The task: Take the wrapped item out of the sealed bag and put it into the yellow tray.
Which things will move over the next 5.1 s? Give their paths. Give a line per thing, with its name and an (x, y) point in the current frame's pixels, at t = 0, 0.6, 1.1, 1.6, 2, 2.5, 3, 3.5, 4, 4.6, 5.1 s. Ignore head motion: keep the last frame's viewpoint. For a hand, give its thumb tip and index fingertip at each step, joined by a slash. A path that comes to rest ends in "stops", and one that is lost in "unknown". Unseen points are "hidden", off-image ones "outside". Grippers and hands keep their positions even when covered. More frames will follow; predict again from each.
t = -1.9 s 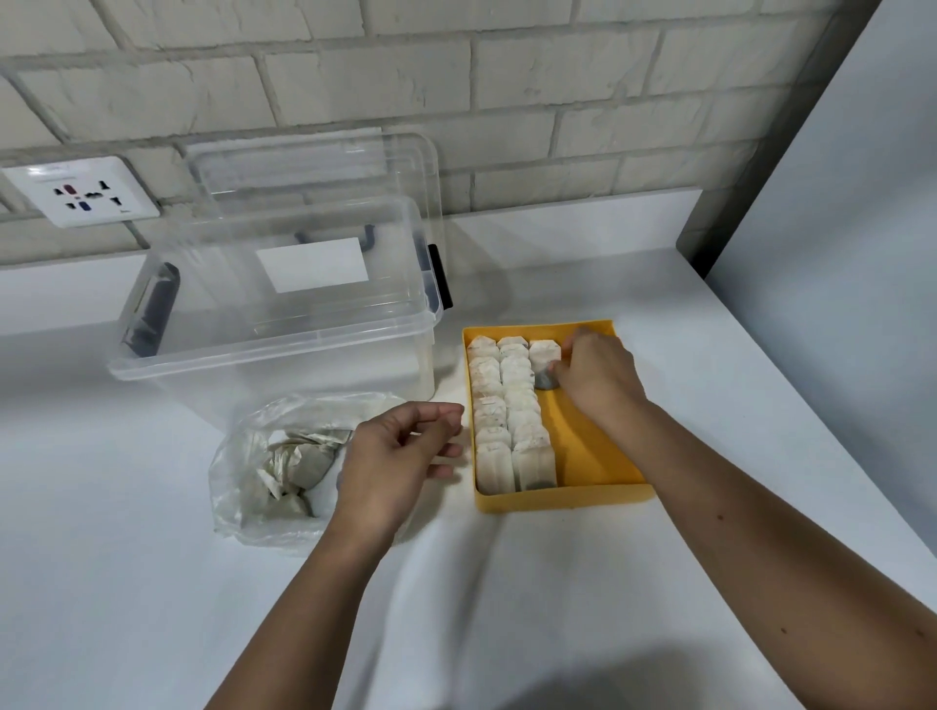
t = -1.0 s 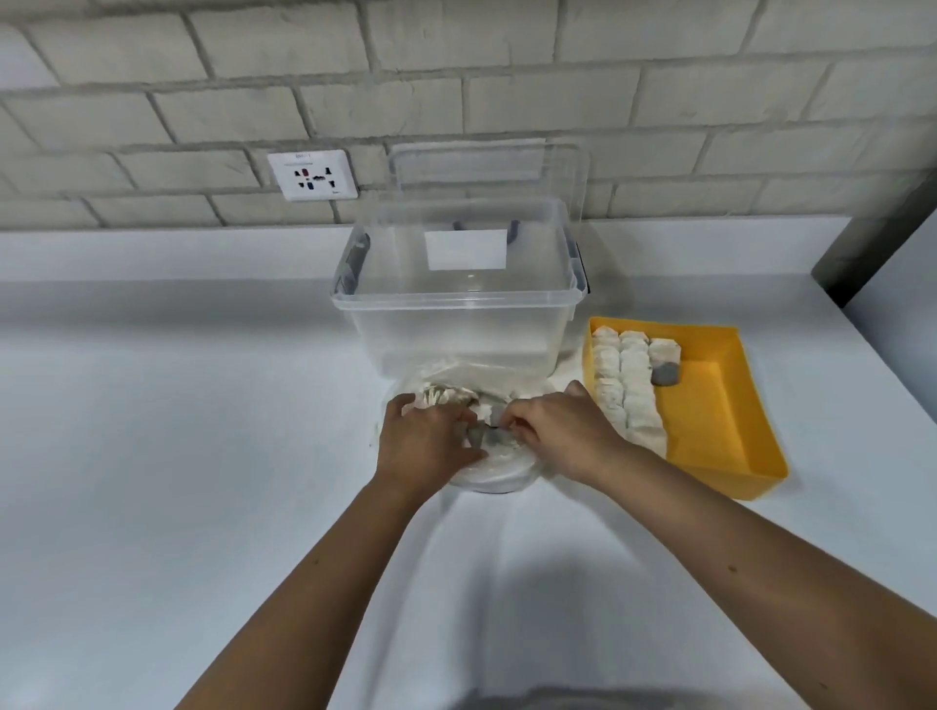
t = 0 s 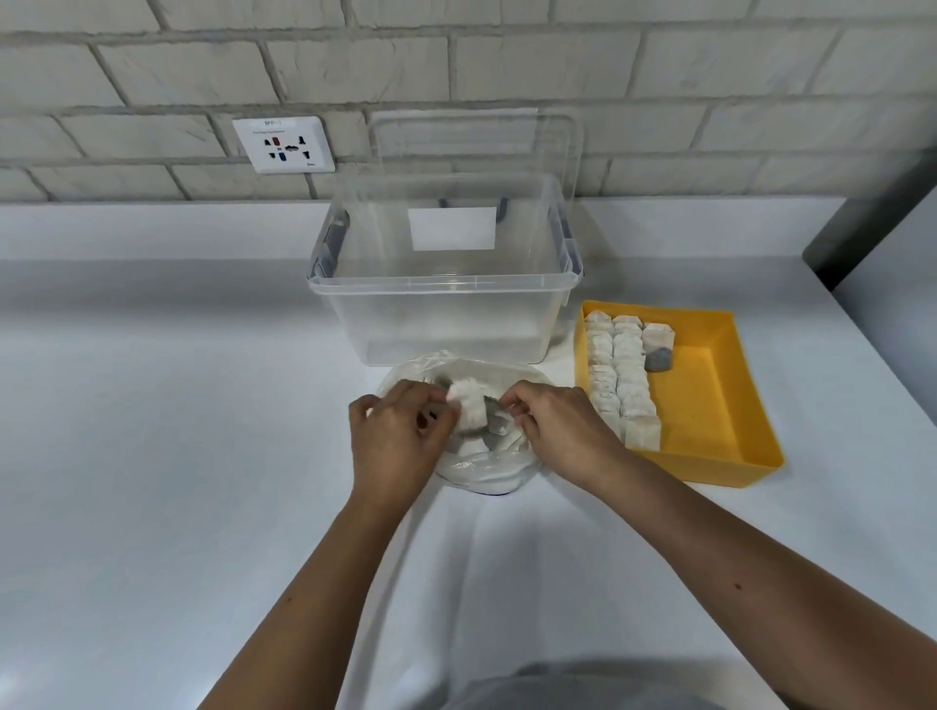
white tea bag: (468, 404) (430, 392) (433, 406) (459, 412) (442, 404) (431, 410) (445, 403) hidden hidden hidden hidden
white tea bag: hidden hidden hidden hidden hidden (473, 408) (496, 376) (467, 391) (443, 396) (437, 402) hidden
left hand: (454, 400)/(448, 403) (418, 392)/(422, 392) (419, 407)/(431, 415) (441, 399)/(464, 419) (441, 406)/(451, 411) (420, 410)/(434, 413) (431, 398)/(450, 402) (442, 392)/(469, 400) (421, 384)/(437, 401) (416, 389)/(425, 412) (463, 400)/(478, 412)
right hand: (521, 411)/(503, 397) (512, 401)/(508, 407) (499, 402)/(501, 402) (493, 418)/(492, 415) (488, 391)/(481, 384) (491, 406)/(501, 406) (508, 366)/(500, 371) (478, 383)/(474, 387) (508, 374)/(499, 374) (494, 400)/(499, 404) (501, 393)/(488, 380)

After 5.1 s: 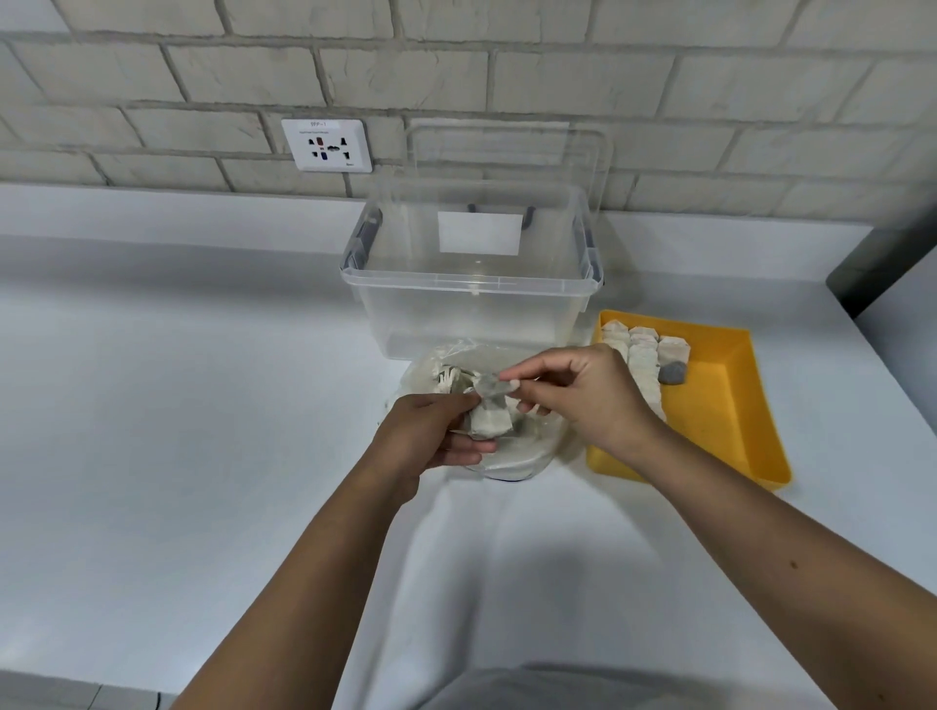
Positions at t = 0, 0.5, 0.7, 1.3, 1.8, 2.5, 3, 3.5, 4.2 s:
white tea bag: (492, 405) (449, 397) (446, 400) (448, 401) (517, 398) (626, 393) (630, 392) (621, 391) (648, 389)
white tea bag: hidden hidden (483, 413) (487, 403) (511, 403) (681, 381) (680, 388) (672, 373) (696, 345)
left hand: (478, 393)/(492, 406) (439, 376)/(443, 392) (437, 378)/(438, 393) (437, 382)/(440, 397) (496, 381)/(514, 399) (619, 374)/(624, 388) (623, 375)/(628, 384) (615, 374)/(619, 380) (647, 388)/(641, 381)
right hand: (516, 389)/(505, 375) (515, 388)/(502, 368) (496, 401)/(487, 390) (496, 398)/(499, 401) (533, 392)/(517, 388) (699, 368)/(704, 374) (690, 373)/(688, 379) (677, 356)/(688, 350) (667, 372)/(671, 373)

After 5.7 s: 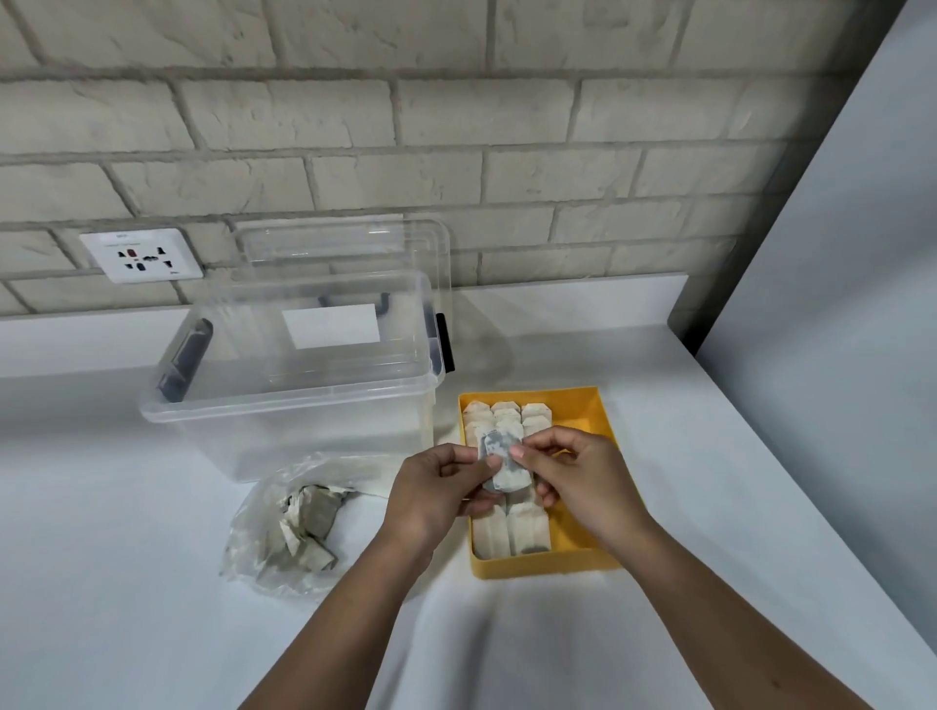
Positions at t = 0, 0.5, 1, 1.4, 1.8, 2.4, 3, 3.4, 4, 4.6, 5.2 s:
white tea bag: hidden (477, 464) (483, 465) (487, 465) (491, 466) (482, 471) (549, 454) (552, 473) (548, 474) stops
white tea bag: hidden hidden (478, 458) (506, 460) (568, 440) (546, 464) hidden hidden hidden hidden hidden
white tea bag: (505, 461) (562, 456) (543, 459) (545, 460) (547, 462) hidden hidden hidden hidden hidden hidden
left hand: (499, 460)/(489, 464) (471, 457)/(470, 457) (470, 459)/(473, 460) (498, 461)/(505, 468) (484, 456)/(485, 457) (472, 458)/(472, 462) (529, 449)/(528, 451) (471, 455)/(478, 457) (403, 465)/(410, 464) (297, 513)/(302, 506) (291, 499)/(282, 506)
right hand: (514, 448)/(518, 452) (574, 445)/(578, 453) (555, 451)/(556, 452) (527, 449)/(521, 440) (579, 429)/(581, 436) (552, 457)/(557, 456) (554, 448)/(564, 455) (561, 465)/(571, 479) (515, 459)/(524, 435) (366, 506)/(361, 498) (350, 501)/(345, 496)

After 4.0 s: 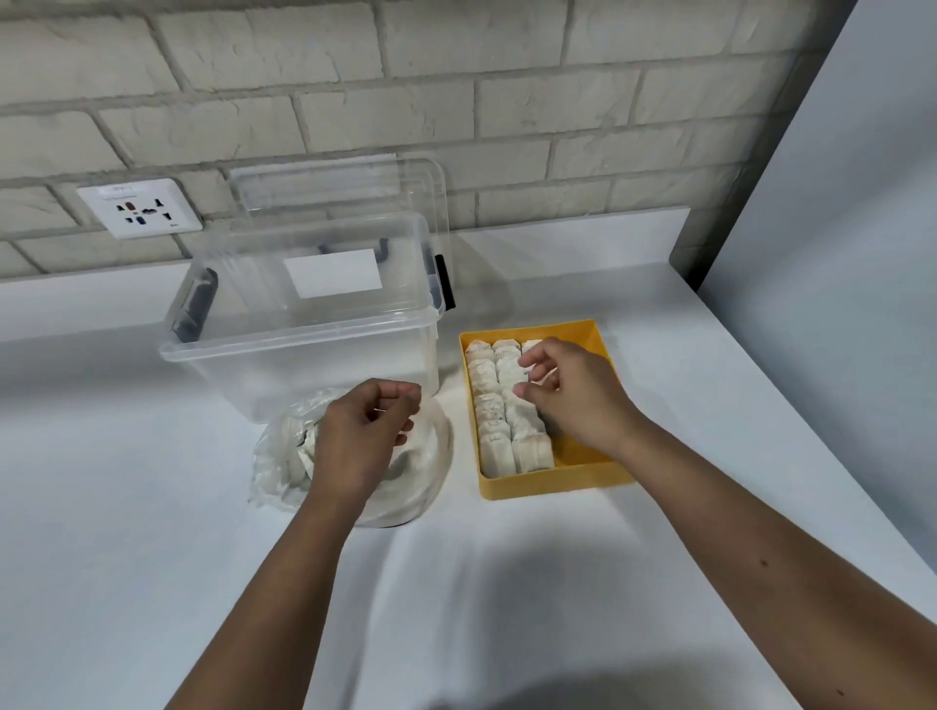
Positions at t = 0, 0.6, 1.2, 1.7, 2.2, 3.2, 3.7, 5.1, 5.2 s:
white tea bag: hidden hidden (324, 443) (273, 417) (279, 419) (347, 430) (356, 413) (255, 387) (269, 381)
white tea bag: hidden hidden hidden (333, 480) (338, 472) (370, 450) (372, 449) (266, 424) (277, 421)
white tea bag: hidden hidden hidden hidden hidden hidden hidden (319, 455) (341, 456)
left hand: (407, 394)/(414, 393) (311, 442)/(316, 436) (305, 430)/(296, 437) (237, 407)/(238, 409) (241, 406)/(247, 406) (351, 455)/(361, 442) (354, 439)/(365, 429) (247, 420)/(254, 413) (260, 414)/(268, 409)
right hand: (515, 386)/(523, 364) (375, 433)/(370, 427) (360, 432)/(355, 427) (337, 498)/(325, 472) (355, 483)/(346, 467) (374, 439)/(367, 436) (380, 431)/(376, 435) (336, 458)/(344, 454) (360, 457)/(366, 447)

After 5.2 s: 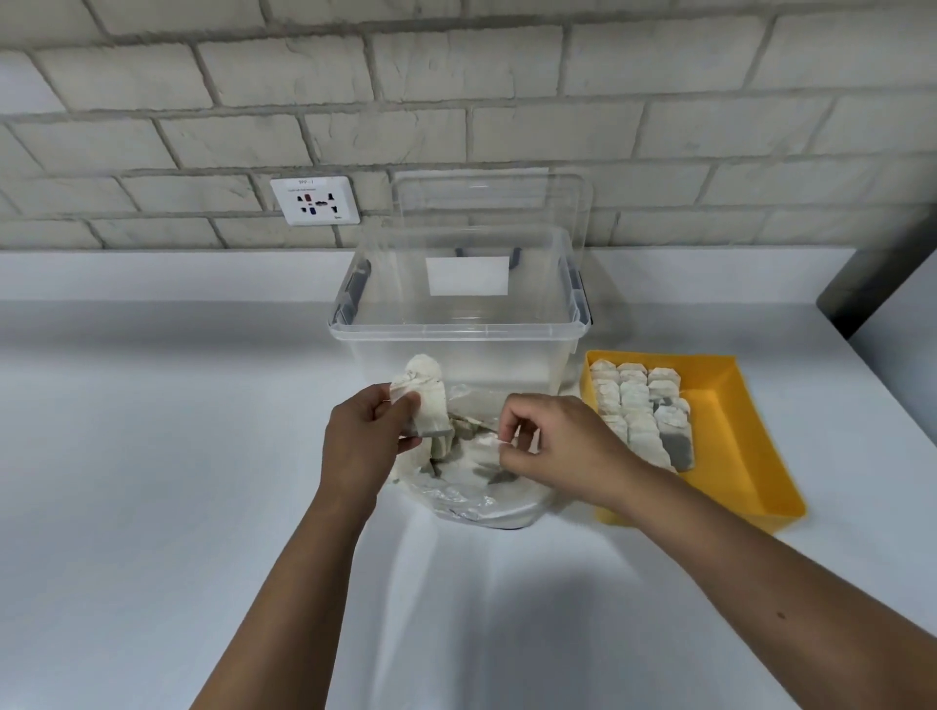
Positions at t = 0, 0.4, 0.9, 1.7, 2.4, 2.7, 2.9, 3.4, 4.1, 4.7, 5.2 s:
white tea bag: (423, 369) hidden hidden hidden hidden hidden hidden hidden (631, 440) (649, 446) (735, 465)
white tea bag: (425, 407) (563, 431) (637, 438) (610, 437) (644, 455) (632, 459) (629, 456) (639, 449) (706, 472) (696, 465) (696, 465)
white tea bag: (485, 451) (590, 435) (667, 445) (683, 453) (681, 444) stops
white tea bag: hidden hidden hidden (623, 441) (700, 414) (720, 468) (700, 469) (698, 466) hidden hidden hidden
left hand: (411, 398)/(419, 394) (567, 430)/(577, 434) (651, 438)/(648, 438) (604, 428)/(608, 426) (640, 438)/(643, 436) (625, 443)/(628, 440) (623, 438)/(627, 437) (634, 435)/(635, 431) (615, 436)/(637, 445) (637, 439)/(637, 441) (653, 421)/(659, 423)
right hand: (501, 455)/(509, 447) (613, 422)/(619, 420) (680, 433)/(685, 431) (680, 442)/(691, 440) (694, 389)/(694, 395) (706, 449)/(713, 454) (691, 451)/(696, 453) (678, 420)/(687, 416) (711, 464)/(723, 461) (686, 443)/(697, 422) (725, 463)/(771, 472)

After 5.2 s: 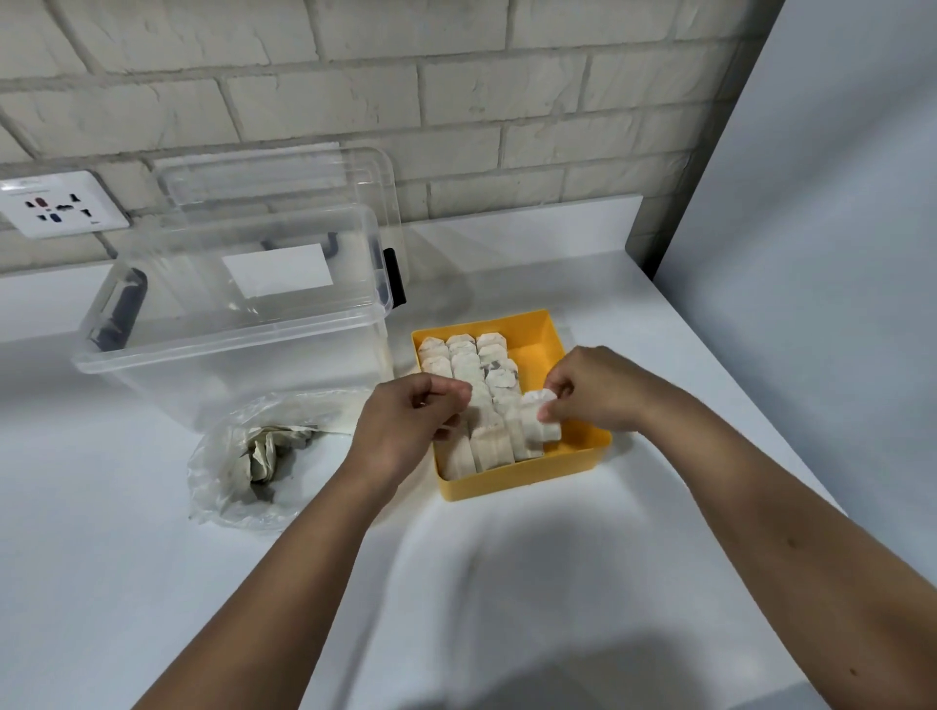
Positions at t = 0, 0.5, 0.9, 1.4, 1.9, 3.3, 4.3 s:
white tea bag: (539, 417) (532, 437) stops
white tea bag: hidden hidden hidden hidden (300, 471) (320, 466) (204, 427)
clear plastic bag: (275, 460) (275, 460) (275, 460) (268, 482) (268, 465) (305, 466) (305, 466)
left hand: (462, 392)/(468, 392) (417, 414)/(427, 411) (272, 406)/(280, 403) (239, 472)/(233, 423) (200, 489)/(216, 427) (232, 466)/(226, 433) (194, 426)/(211, 459)
right hand: (537, 416)/(572, 415) (529, 439)/(544, 427) (411, 423)/(417, 408) (281, 461)/(275, 438) (292, 456)/(280, 440) (333, 459)/(312, 425) (297, 490)/(260, 485)

